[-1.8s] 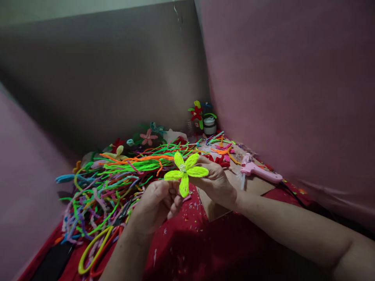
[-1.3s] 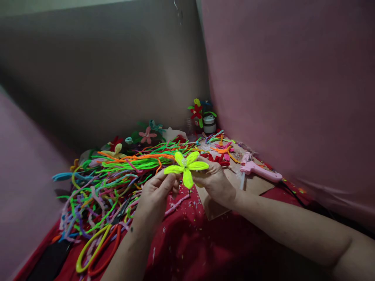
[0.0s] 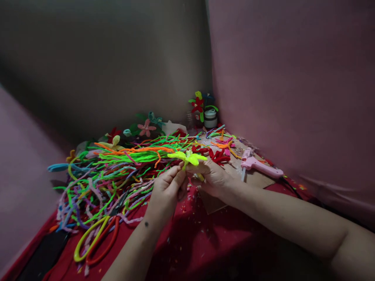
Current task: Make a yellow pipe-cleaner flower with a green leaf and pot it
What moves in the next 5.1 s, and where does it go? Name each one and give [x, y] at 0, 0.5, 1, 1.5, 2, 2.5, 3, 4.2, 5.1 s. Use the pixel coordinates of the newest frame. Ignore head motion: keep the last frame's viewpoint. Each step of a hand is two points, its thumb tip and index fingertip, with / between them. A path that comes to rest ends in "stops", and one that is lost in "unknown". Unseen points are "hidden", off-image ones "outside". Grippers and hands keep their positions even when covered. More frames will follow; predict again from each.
yellow pipe-cleaner flower: [187, 159] [184, 160] [184, 159] [186, 158] [182, 161] [184, 173] [182, 177] [189, 158] [186, 157]
left hand: [188, 172]/[188, 180] [186, 172]/[186, 180] [184, 170]/[185, 181] [186, 175]/[185, 172] [186, 174]/[185, 181] [155, 160]/[163, 173] [158, 163]/[165, 184] [191, 178]/[191, 173] [187, 173]/[187, 179]
right hand: [187, 170]/[186, 166] [185, 172]/[184, 165] [184, 171]/[180, 169] [187, 168]/[186, 164] [186, 173]/[182, 177] [184, 179]/[182, 184] [185, 181]/[184, 187] [187, 163]/[181, 166] [186, 164]/[179, 170]

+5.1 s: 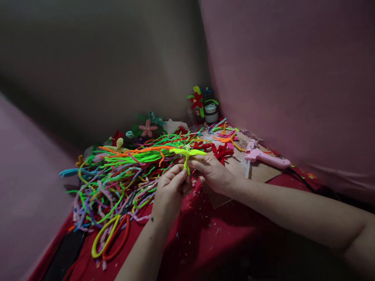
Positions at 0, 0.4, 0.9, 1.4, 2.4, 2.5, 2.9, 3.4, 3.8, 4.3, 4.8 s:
right hand: [188, 161]/[181, 167] [187, 162]/[181, 169] [188, 163]/[182, 169] [189, 161]/[182, 171] [190, 161]/[182, 164] [189, 162]/[182, 164] [187, 166]/[180, 164] [187, 164]/[180, 164] [189, 164]/[185, 165] [184, 168]/[178, 169] [188, 166]/[186, 168]

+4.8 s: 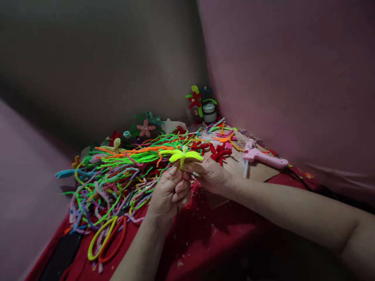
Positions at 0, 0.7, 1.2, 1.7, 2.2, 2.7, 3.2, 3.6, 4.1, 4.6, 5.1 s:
yellow pipe-cleaner flower: [183, 155] [185, 155] [184, 154] [186, 154] [186, 155] [186, 154] [167, 151] [168, 160] [172, 166] [174, 153] [180, 146]
left hand: [183, 170]/[185, 178] [189, 169]/[189, 176] [190, 169]/[188, 173] [189, 169]/[191, 174] [189, 170]/[190, 172] [190, 170]/[192, 179] [173, 166]/[174, 171] [167, 175]/[172, 183] [174, 185]/[176, 186] [173, 168]/[178, 175] [179, 165]/[180, 170]
right hand: [184, 167]/[182, 168] [186, 166]/[184, 168] [186, 166]/[183, 166] [188, 166]/[185, 166] [188, 167]/[187, 167] [188, 166]/[186, 165] [171, 165]/[168, 166] [168, 173]/[166, 171] [169, 178]/[166, 172] [175, 167]/[171, 165] [179, 157]/[179, 153]

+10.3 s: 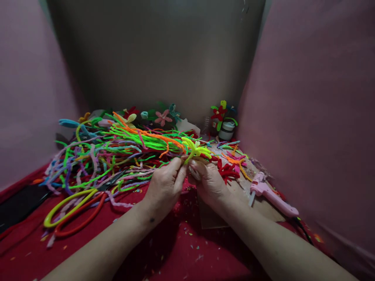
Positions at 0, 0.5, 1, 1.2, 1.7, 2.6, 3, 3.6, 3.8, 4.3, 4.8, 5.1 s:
left hand: [186, 167]/[186, 174] [189, 163]/[187, 170] [190, 168]/[189, 176] [187, 169]/[186, 178] [190, 163]/[191, 173] [189, 171]/[187, 171] [179, 172]/[181, 175] [187, 166]/[188, 173] [189, 163]/[188, 170] [186, 171]/[185, 176] [184, 167]/[187, 170] [191, 165]/[192, 170]

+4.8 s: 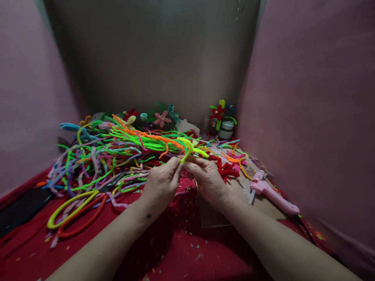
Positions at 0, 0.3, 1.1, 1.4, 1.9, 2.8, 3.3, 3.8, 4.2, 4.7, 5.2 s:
yellow pipe-cleaner flower: [190, 149] [192, 150] [194, 149] [194, 151] [193, 148] [194, 147] [191, 146] [195, 145] [193, 146] [197, 145] [199, 146]
left hand: [183, 166]/[186, 170] [189, 165]/[190, 169] [191, 168]/[186, 178] [183, 171]/[183, 174] [187, 165]/[181, 178] [187, 170]/[184, 174] [183, 167]/[182, 175] [187, 164]/[185, 172] [187, 168]/[184, 172] [190, 168]/[186, 175] [188, 165]/[186, 173]
right hand: [185, 165]/[181, 160] [188, 164]/[184, 158] [189, 162]/[187, 158] [188, 164]/[186, 159] [187, 164]/[184, 158] [189, 162]/[186, 157] [187, 163]/[183, 157] [190, 161]/[185, 159] stops

